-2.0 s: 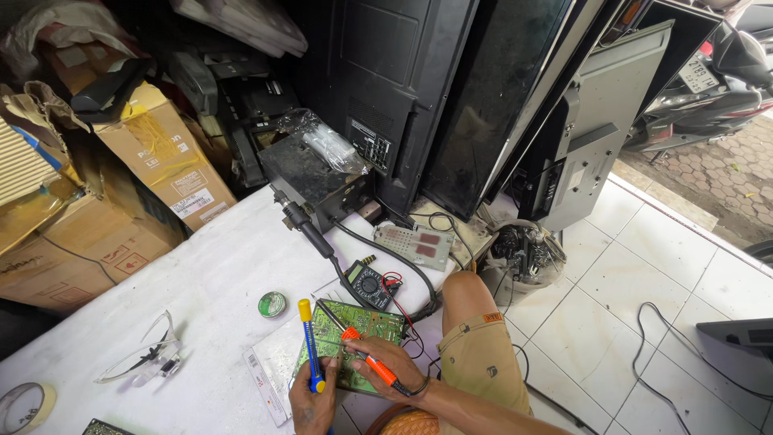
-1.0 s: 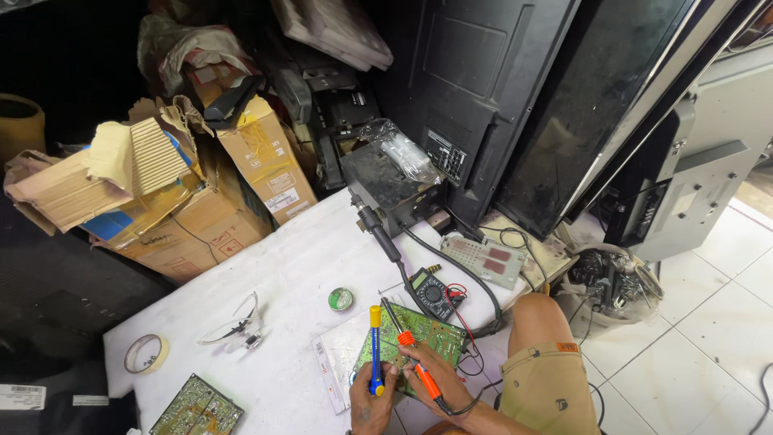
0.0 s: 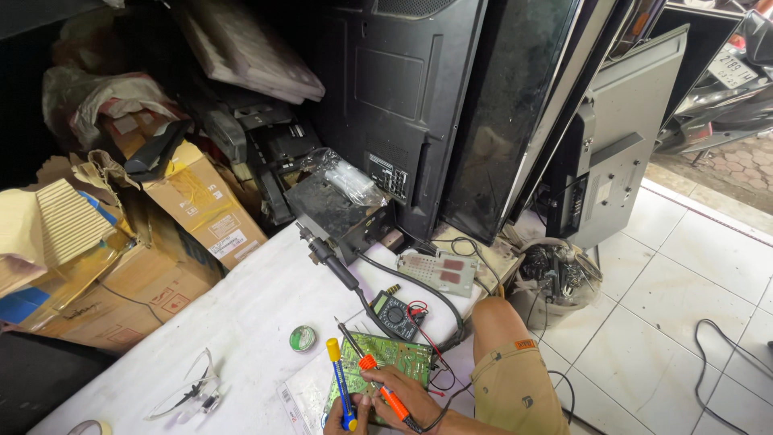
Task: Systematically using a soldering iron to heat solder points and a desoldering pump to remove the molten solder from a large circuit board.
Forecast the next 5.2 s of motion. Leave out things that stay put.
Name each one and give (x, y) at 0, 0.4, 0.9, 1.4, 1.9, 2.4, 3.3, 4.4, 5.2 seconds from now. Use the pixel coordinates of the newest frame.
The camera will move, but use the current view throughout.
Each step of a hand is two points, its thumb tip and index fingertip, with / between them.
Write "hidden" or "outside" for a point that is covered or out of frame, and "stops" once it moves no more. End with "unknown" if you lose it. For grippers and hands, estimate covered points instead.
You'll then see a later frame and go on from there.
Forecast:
orange soldering iron: (377, 379) (381, 377) (379, 381) (379, 379) (384, 396) (390, 393) (401, 391) (386, 421) (387, 419)
blue and yellow desoldering pump: (349, 416) (348, 419) (344, 421) (340, 420) (315, 426) (325, 421) (313, 391) (310, 402) (301, 405)
left hand: (366, 397)/(364, 402) (368, 400)/(366, 403) (364, 402)/(360, 405) (362, 403)/(357, 411) (327, 409)/(321, 406) (340, 402)/(338, 407) (327, 378)/(327, 382) (321, 393)/(319, 397) (316, 386)/(313, 392)
right hand: (375, 396)/(364, 373) (379, 397)/(369, 372) (377, 396)/(366, 373) (375, 396)/(368, 373) (374, 420)/(369, 390) (387, 405)/(377, 388) (393, 418)/(396, 379) (383, 429)/(374, 412) (385, 428)/(376, 411)

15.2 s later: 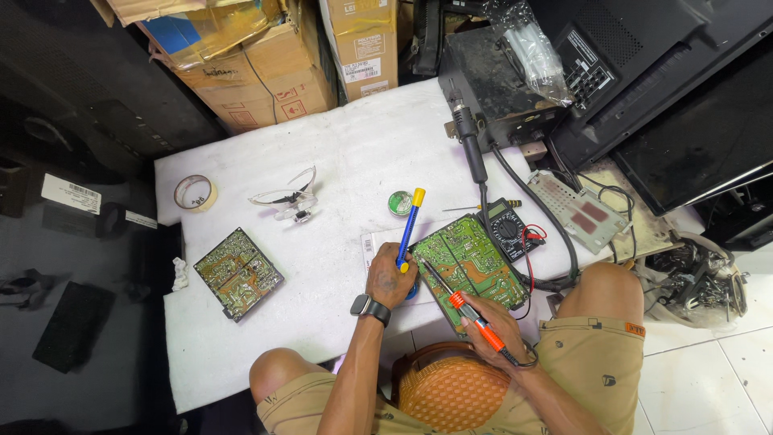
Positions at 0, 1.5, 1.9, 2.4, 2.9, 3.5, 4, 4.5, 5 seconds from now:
orange soldering iron: (469, 313) (472, 315) (470, 316) (470, 320) (506, 301) (530, 289) (551, 316) (532, 318) (568, 257)
blue and yellow desoldering pump: (401, 262) (402, 264) (403, 265) (392, 275) (401, 291) (448, 353) (467, 379) (493, 380) (467, 336)
left hand: (410, 260)/(408, 260) (412, 261)/(409, 260) (413, 263)/(411, 263) (420, 287)/(394, 274) (408, 297)/(406, 278) (474, 374)/(467, 335) (465, 383)/(468, 365) (514, 388)/(522, 355) (492, 342)/(474, 330)
right hand: (465, 320)/(464, 295) (469, 322)/(464, 297) (469, 322)/(465, 299) (466, 326)/(465, 302) (502, 311)/(502, 279) (538, 294)/(515, 271) (561, 328)/(534, 294) (540, 327)/(520, 299) (573, 260)/(560, 236)

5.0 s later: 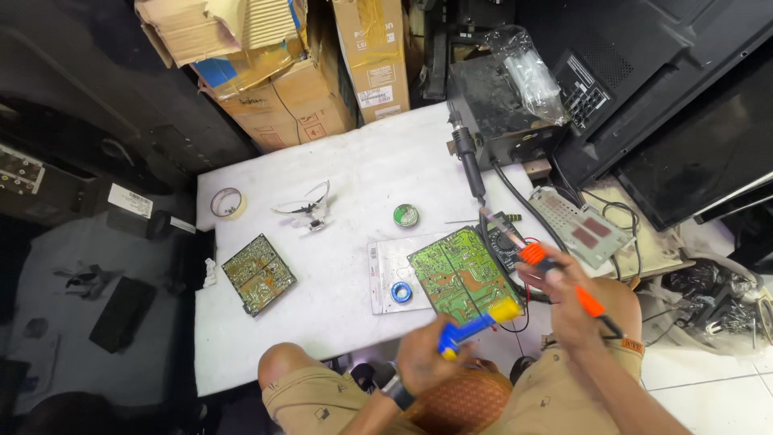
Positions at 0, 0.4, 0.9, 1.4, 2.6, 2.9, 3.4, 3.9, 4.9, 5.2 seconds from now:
orange soldering iron: (547, 268) (469, 323) (466, 324) (464, 325) (462, 326) (465, 326) (485, 318) (548, 296) (510, 330) (552, 276)
blue and yellow desoldering pump: (451, 340) (366, 253) (365, 252) (366, 253) (377, 248) (405, 254) (361, 271) (450, 345) (491, 380) (436, 313)
left hand: (473, 345)/(459, 334) (371, 255)/(366, 239) (369, 255)/(359, 238) (371, 255)/(359, 238) (385, 251)/(371, 233) (412, 252)/(412, 242) (379, 265)/(368, 257) (456, 350)/(460, 328) (523, 391)/(521, 357) (452, 321)/(451, 308)
right hand: (550, 271)/(540, 249) (466, 330)/(463, 304) (463, 332)/(461, 307) (461, 333)/(461, 307) (455, 333)/(455, 309) (462, 332)/(461, 309) (480, 324)/(482, 298) (548, 302)/(543, 275) (518, 337)/(496, 315) (556, 280)/(542, 258)

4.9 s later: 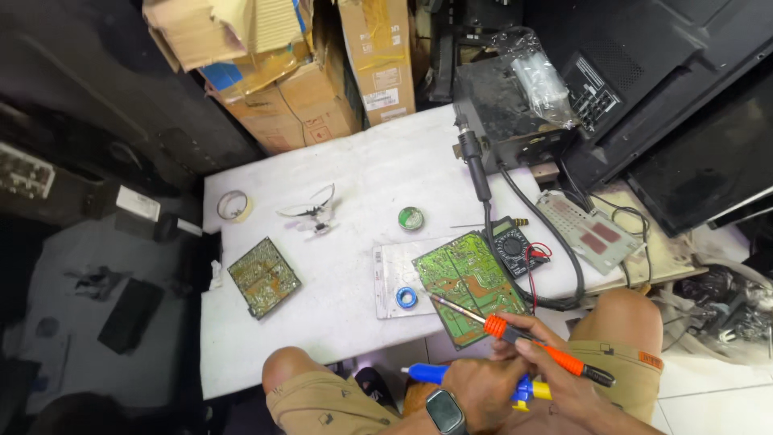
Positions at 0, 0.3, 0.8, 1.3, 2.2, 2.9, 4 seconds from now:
orange soldering iron: (515, 335) (558, 280) (477, 333) (471, 340) (467, 335) stops
blue and yellow desoldering pump: (495, 384) (440, 315) (406, 272) stops
left hand: (527, 396)/(525, 361) (456, 323)/(455, 310) (426, 276)/(416, 265) stops
right hand: (523, 342)/(501, 318) (563, 284)/(548, 261) (471, 343)/(475, 314) (466, 352)/(468, 325) (460, 347)/(463, 321) stops

